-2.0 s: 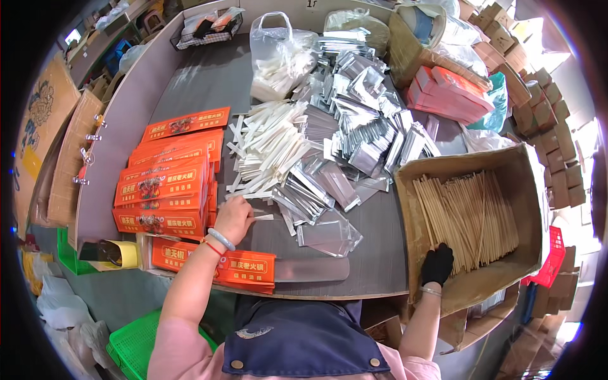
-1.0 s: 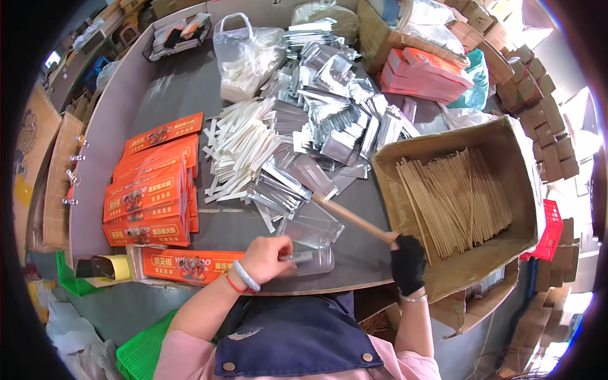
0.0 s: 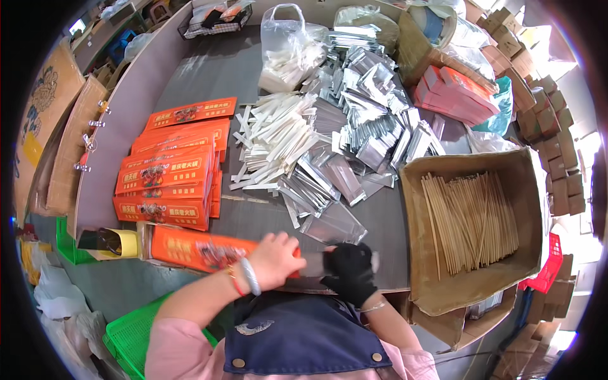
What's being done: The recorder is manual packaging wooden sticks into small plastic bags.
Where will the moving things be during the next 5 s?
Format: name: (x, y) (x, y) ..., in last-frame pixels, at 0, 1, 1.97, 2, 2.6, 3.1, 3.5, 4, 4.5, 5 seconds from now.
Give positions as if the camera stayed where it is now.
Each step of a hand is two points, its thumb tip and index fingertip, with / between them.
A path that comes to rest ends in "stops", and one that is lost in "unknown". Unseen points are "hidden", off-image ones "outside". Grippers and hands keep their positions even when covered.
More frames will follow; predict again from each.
flat metal guide strip: (328, 263) (318, 265) (318, 265) (318, 265) (318, 265) (345, 256) (341, 241) (321, 269) (326, 263) (326, 263)
orange printed sleeve: (223, 254) (158, 196) stops
orange printed sleeve: hidden (213, 252) (213, 252) (213, 252) (216, 252) (232, 255) (192, 187) (192, 105) stops
small clear packet with toothpick: hidden (327, 233) (331, 234) (332, 235) (308, 265) hidden hidden hidden hidden hidden
left hand: (284, 270)/(295, 261) (283, 229)/(292, 212) (317, 236)/(321, 225) (317, 235)/(321, 223) (279, 279)/(280, 251) (296, 270)/(303, 244) (243, 212)/(243, 205) (281, 265)/(257, 227) (280, 226)/(281, 223) (324, 231)/(327, 219)
right hand: (323, 278)/(334, 250) (357, 254)/(370, 236) (435, 252)/(440, 247) (434, 251)/(440, 247) (376, 272)/(374, 264) (308, 271)/(313, 256) (340, 268)/(358, 245) (323, 287)/(336, 258) (429, 242)/(442, 235) (438, 251)/(444, 245)

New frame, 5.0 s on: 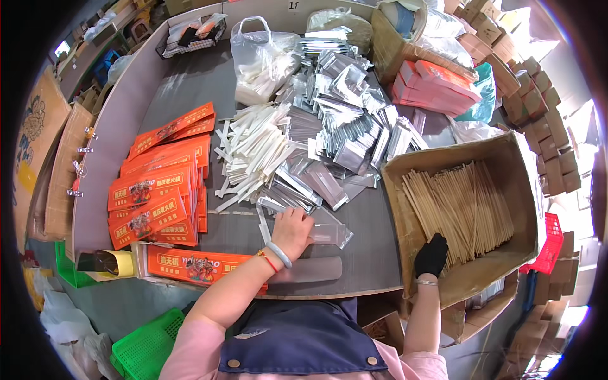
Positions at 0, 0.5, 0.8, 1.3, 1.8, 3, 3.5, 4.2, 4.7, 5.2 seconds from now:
flat metal guide strip: (309, 270) (309, 270) (309, 270) (331, 259) (323, 251) (313, 268) stops
orange printed sleeve: (205, 267) (209, 265) (220, 267) (224, 265) (154, 195) (149, 192) stops
pair of wooden chopsticks: hidden (325, 271) (310, 262) hidden hidden hidden hidden hidden hidden hidden
small clear packet with toothpick: (321, 234) (303, 270) (299, 267) hidden hidden hidden hidden hidden hidden hidden
small clear packet with toothpick: hidden hidden hidden hidden hidden hidden hidden (314, 221) (314, 222) (312, 254)
left hand: (311, 237)/(312, 225) (274, 286)/(272, 260) (283, 285)/(282, 255) (289, 271)/(292, 250) (223, 229)/(217, 214) (266, 238)/(264, 237) (258, 235)/(255, 233) (299, 228)/(301, 222) (299, 231)/(305, 218) (303, 262)/(301, 254)
right hand: (429, 244)/(435, 238) (359, 274)/(356, 264) (337, 267)/(338, 260) (287, 281)/(293, 261) (331, 273)/(349, 247) (313, 213)/(315, 187) (433, 204)/(449, 197) (425, 215)/(438, 212) (405, 250)/(411, 253) (409, 256)/(414, 254)

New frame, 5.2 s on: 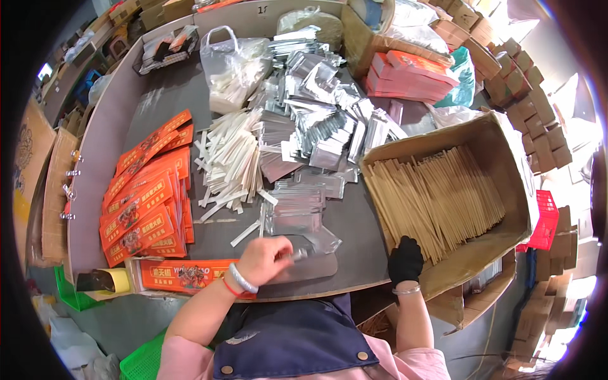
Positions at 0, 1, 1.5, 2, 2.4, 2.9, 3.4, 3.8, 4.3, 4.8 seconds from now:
flat metal guide strip: (306, 269) (296, 269) (317, 254) (316, 256) (321, 258) (329, 261) (329, 261) (308, 261) (268, 276) (292, 276)
orange printed sleeve: (196, 275) (208, 279) (128, 202) (141, 142) hidden hidden hidden hidden hidden hidden
pile of orange sleeves: (148, 193) (148, 193) (143, 200) (160, 148) (167, 88) stops
left hand: (288, 264)/(285, 256) (270, 284)/(276, 269) (171, 260)/(136, 215) (178, 187)/(154, 148) (226, 148)/(220, 133) (239, 181)/(244, 171) (246, 229)/(243, 221) (261, 275)/(233, 249) (254, 263)/(237, 240) (279, 232)/(277, 222)
right hand: (396, 247)/(401, 244) (291, 281)/(295, 255) (321, 269)/(334, 245) (325, 269)/(336, 246) (282, 260)/(286, 231) (233, 274)/(226, 268) (278, 287)/(283, 261) (321, 280)/(329, 253) (285, 278)/(287, 252) (409, 238)/(414, 234)

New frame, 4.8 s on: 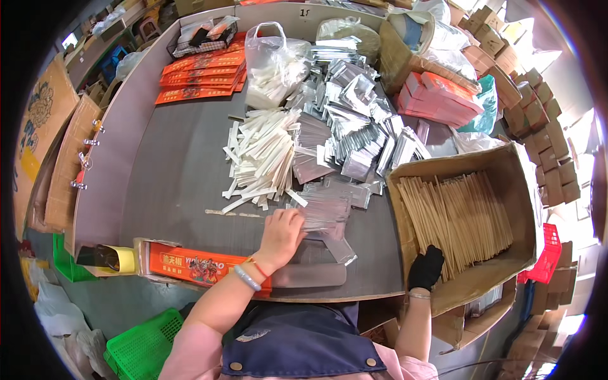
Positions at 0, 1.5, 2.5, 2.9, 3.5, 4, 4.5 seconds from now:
flat metal guide strip: (309, 275) (309, 275) (320, 273) (294, 277) (312, 273) stops
orange printed sleeve: (208, 268) (219, 271) (173, 174) stops
pair of wooden chopsticks: hidden hidden hidden hidden hidden (426, 207) (395, 209)
small clear packet with toothpick: (318, 228) (300, 279) hidden hidden hidden hidden hidden
left hand: (301, 234)/(301, 224) (281, 293)/(281, 264) (274, 279)/(252, 247) (273, 275)/(253, 239) (306, 230)/(309, 223) (307, 236)/(315, 223) (307, 237)/(310, 226)
right hand: (422, 255)/(427, 252) (336, 283)/(330, 274) (332, 291)/(341, 262) (286, 294)/(290, 262) (420, 254)/(426, 256) (429, 253)/(432, 252) (406, 254)/(408, 254)

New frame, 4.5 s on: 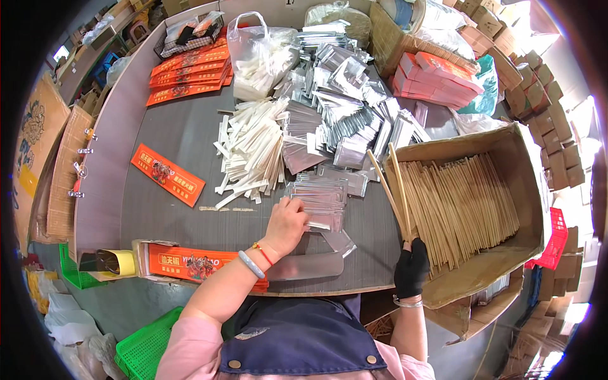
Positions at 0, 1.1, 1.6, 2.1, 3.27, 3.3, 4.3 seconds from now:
flat metal guide strip: (306, 266) (306, 266) (311, 263) (318, 264) (307, 265) stops
orange printed sleeve: (205, 264) (210, 267) (218, 267) (155, 193) stops
pair of wooden chopsticks: (394, 197) (314, 271) hidden hidden hidden hidden hidden
small clear packet with toothpick: (317, 223) (302, 264) hidden hidden hidden hidden hidden
left hand: (304, 228)/(307, 218) (275, 286)/(273, 255) (289, 277)/(300, 256) (272, 272)/(245, 239) (276, 220)/(270, 216) (273, 220)/(268, 217) (298, 257)/(295, 247)
right hand: (408, 243)/(410, 243) (351, 273)/(345, 263) (304, 276)/(308, 252) (326, 281)/(340, 253) (410, 237)/(421, 231) (418, 239)/(428, 234) (387, 250)/(385, 238)

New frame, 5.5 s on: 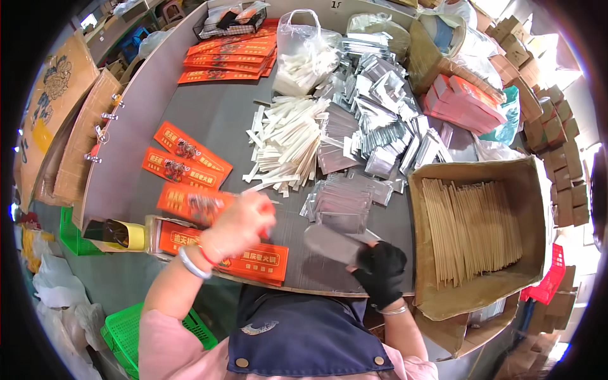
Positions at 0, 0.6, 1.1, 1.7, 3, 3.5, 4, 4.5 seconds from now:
flat metal guide strip: (343, 248) (304, 268) (328, 265) (328, 265) (357, 241) (338, 253) (302, 269) (318, 261)
orange printed sleeve: (211, 208) (179, 180) stops
orange printed sleeve: (223, 253) (223, 253) (223, 253) (223, 253) (237, 247) (177, 191) stops
small clear packet with toothpick: hidden hidden (340, 224) (334, 251) (318, 248) hidden hidden hidden
left hand: (266, 248)/(276, 236) (285, 265)/(262, 226) (259, 204)/(256, 205) (316, 256)/(312, 246) (301, 263)/(312, 238) (261, 240)/(256, 215) (284, 263)/(262, 228) (274, 210)/(272, 209)
right hand: (348, 272)/(364, 249) (308, 282)/(317, 255) (433, 250)/(444, 247) (429, 251)/(431, 246) (315, 263)/(325, 236) (345, 277)/(358, 249) (302, 284)/(308, 256) (434, 247)/(448, 240)

